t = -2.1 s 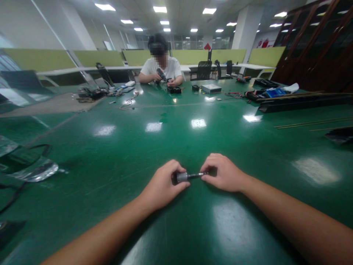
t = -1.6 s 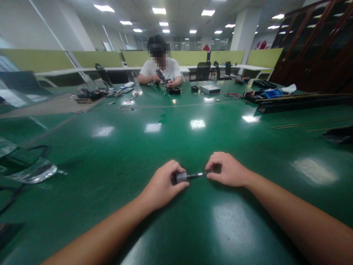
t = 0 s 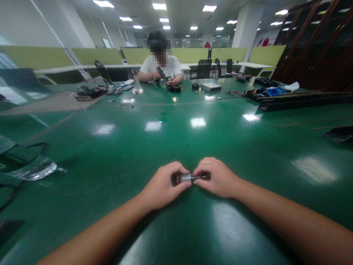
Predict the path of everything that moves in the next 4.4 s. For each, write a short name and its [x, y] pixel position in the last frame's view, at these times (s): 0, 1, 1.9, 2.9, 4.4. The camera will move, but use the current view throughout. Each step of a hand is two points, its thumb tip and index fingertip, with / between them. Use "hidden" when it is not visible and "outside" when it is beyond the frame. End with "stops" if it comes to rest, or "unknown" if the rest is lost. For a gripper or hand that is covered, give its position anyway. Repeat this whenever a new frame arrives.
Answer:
right hand: [195, 181]/[194, 180] [198, 182]/[197, 180] [200, 181]/[199, 179] [205, 179]/[203, 178] [193, 184]/[192, 181]

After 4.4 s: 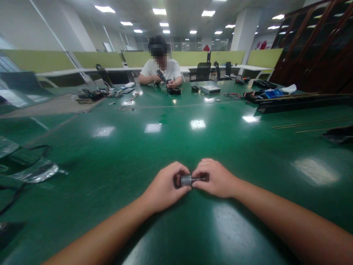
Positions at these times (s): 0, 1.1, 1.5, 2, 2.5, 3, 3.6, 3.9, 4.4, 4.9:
right hand: [193, 185]/[192, 182] [195, 182]/[194, 179] [196, 182]/[194, 180] [197, 183]/[195, 180] [198, 185]/[197, 180] [202, 183]/[202, 179] [204, 181]/[204, 180] [205, 182]/[205, 180] [206, 181]/[207, 179] [212, 178]/[212, 176]

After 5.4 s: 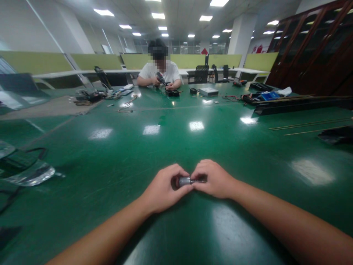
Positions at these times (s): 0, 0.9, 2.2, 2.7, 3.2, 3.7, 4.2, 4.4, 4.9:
right hand: [191, 187]/[192, 183] [195, 184]/[194, 182] [199, 184]/[197, 182] [200, 184]/[198, 183] [201, 183]/[200, 182] [203, 183]/[201, 181] [205, 183]/[203, 182] [205, 182]/[204, 182] [208, 182]/[208, 180]

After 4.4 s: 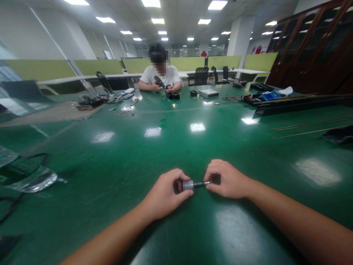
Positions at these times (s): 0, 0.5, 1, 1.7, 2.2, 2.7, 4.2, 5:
right hand: [208, 186]/[207, 186] [211, 186]/[211, 184] [208, 186]/[208, 184] [198, 189]/[195, 186] [198, 189]/[196, 188] [200, 190]/[198, 188] [206, 189]/[204, 186] [207, 188]/[204, 187]

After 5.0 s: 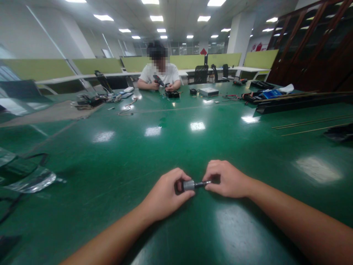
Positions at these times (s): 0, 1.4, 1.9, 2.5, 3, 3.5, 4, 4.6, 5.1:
left hand: [192, 192]/[190, 185] [192, 192]/[190, 185] [192, 192]/[189, 185] [192, 185]/[191, 184] [191, 193]/[189, 187] stops
right hand: [207, 187]/[204, 186] [211, 186]/[209, 185] [216, 182]/[215, 181] [196, 188]/[196, 184] [198, 190]/[197, 188] [198, 190]/[197, 188] [200, 189]/[199, 188] stops

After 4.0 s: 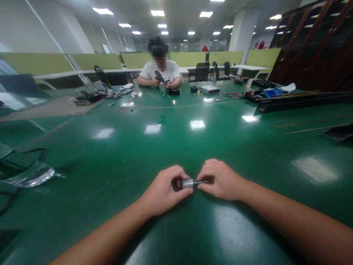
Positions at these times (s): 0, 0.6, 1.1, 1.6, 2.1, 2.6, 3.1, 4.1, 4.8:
right hand: [199, 186]/[197, 185] [201, 187]/[199, 184] [201, 187]/[198, 184] [202, 186]/[201, 184] [205, 186]/[204, 184] [208, 185]/[208, 184] [210, 184]/[209, 183] [198, 186]/[191, 177] [197, 186]/[195, 182]

